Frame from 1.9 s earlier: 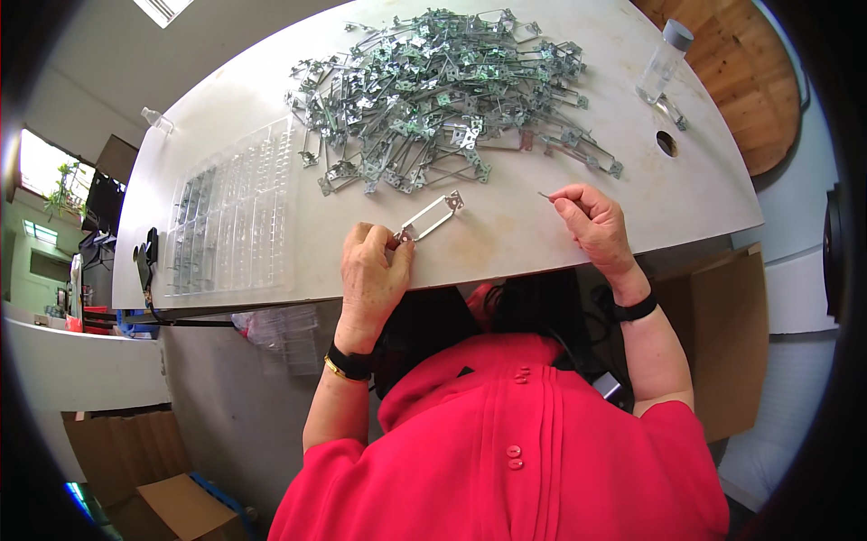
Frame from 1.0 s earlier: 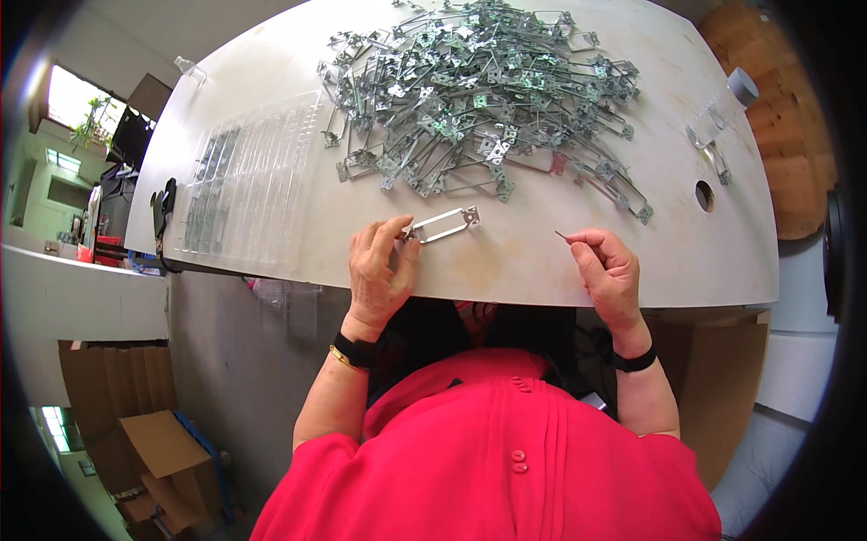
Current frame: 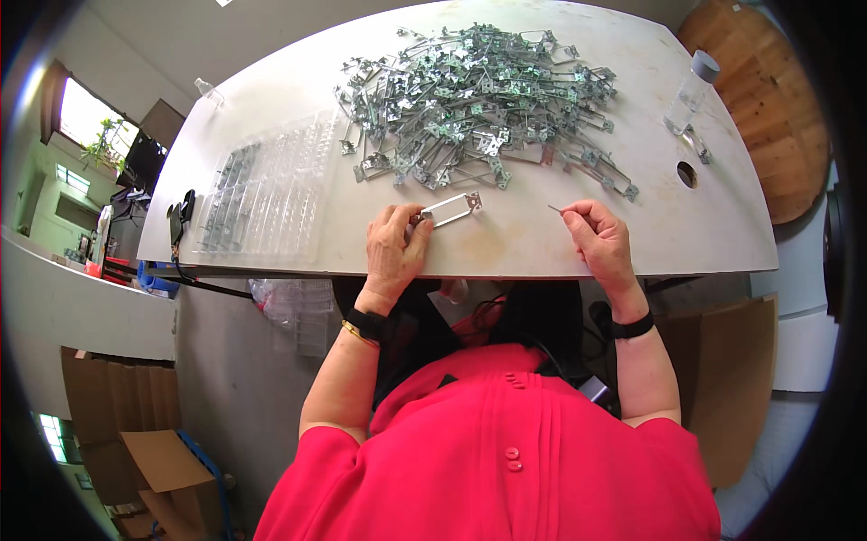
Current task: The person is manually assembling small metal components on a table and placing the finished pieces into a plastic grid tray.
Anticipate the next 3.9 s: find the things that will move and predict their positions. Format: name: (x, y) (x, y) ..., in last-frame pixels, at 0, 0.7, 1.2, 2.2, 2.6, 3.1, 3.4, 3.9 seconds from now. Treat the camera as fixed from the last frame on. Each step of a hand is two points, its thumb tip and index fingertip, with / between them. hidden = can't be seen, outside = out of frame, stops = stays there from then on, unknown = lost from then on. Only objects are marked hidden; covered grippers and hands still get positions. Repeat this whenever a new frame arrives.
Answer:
rectangular silver metal bracket: (448, 211) (452, 213) (463, 231) stops
thin metal pin tool: (555, 210) (563, 212) (558, 217) (501, 221) (494, 218) stops
left hand: (427, 224)/(420, 210) (430, 224)/(425, 211) (435, 238)/(434, 221) (439, 236)/(435, 223) (438, 237)/(432, 219) (434, 234)/(440, 216) stops
right hand: (567, 214)/(562, 215) (572, 215)/(571, 220) (567, 221)/(571, 226) (515, 236)/(513, 227) (504, 227)/(501, 220) stops

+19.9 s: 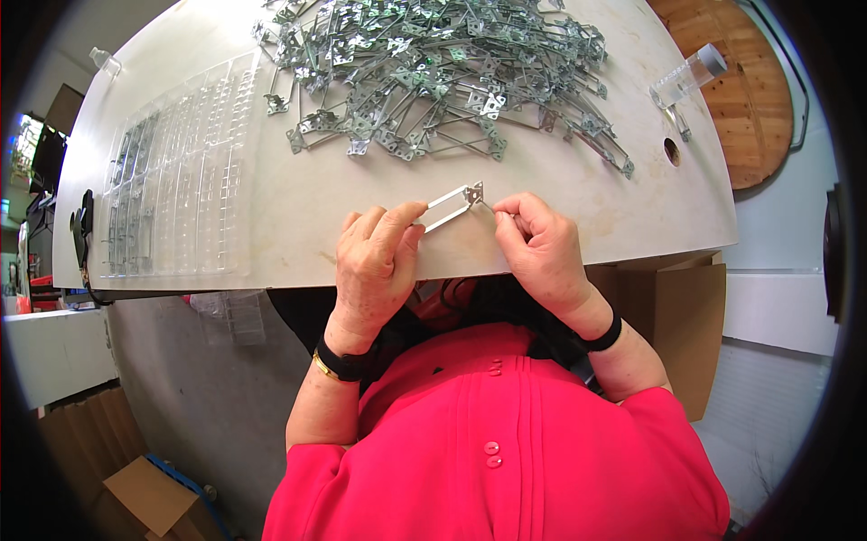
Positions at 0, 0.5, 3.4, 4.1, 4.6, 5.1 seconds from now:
thin metal pin tool: (488, 206) (488, 205) (557, 247) (564, 241) (541, 255) (537, 253)
left hand: (414, 227)/(421, 208) (415, 227)/(421, 207) (535, 260)/(533, 255) (544, 252)/(538, 249) (524, 263)/(522, 262) (518, 261)/(518, 262)

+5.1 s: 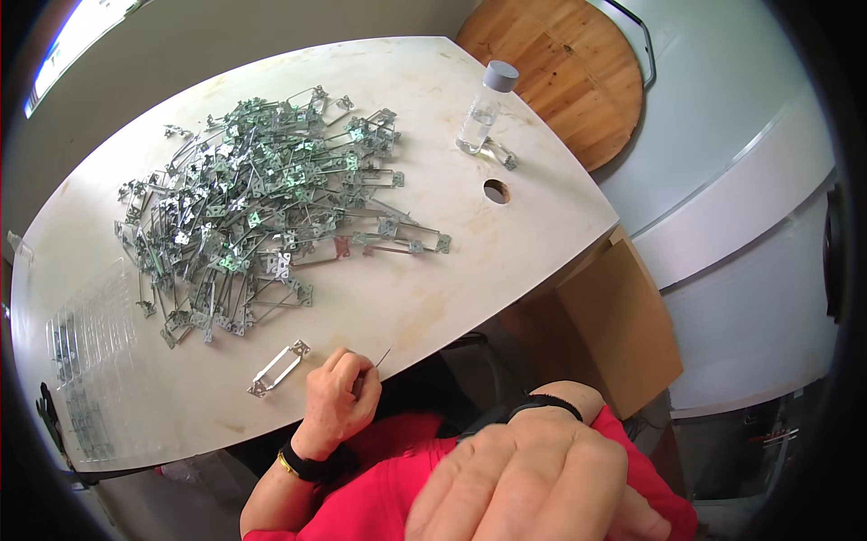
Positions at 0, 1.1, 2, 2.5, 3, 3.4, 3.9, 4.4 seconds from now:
rectangular silver metal bracket: (279, 369) (279, 369) (279, 369) (279, 369) (278, 355) (278, 343) (293, 355) (298, 366)
thin metal pin tool: (382, 358) (377, 354) (402, 362) (376, 371) (362, 346) (360, 307) (364, 299) (339, 329)
left hand: (370, 372)/(367, 374) (364, 366)/(362, 368) (384, 376)/(379, 372) (363, 388)/(361, 385) (323, 357)/(315, 336) (289, 335)/(283, 335) (270, 358)/(260, 365) (274, 373)/(256, 369)

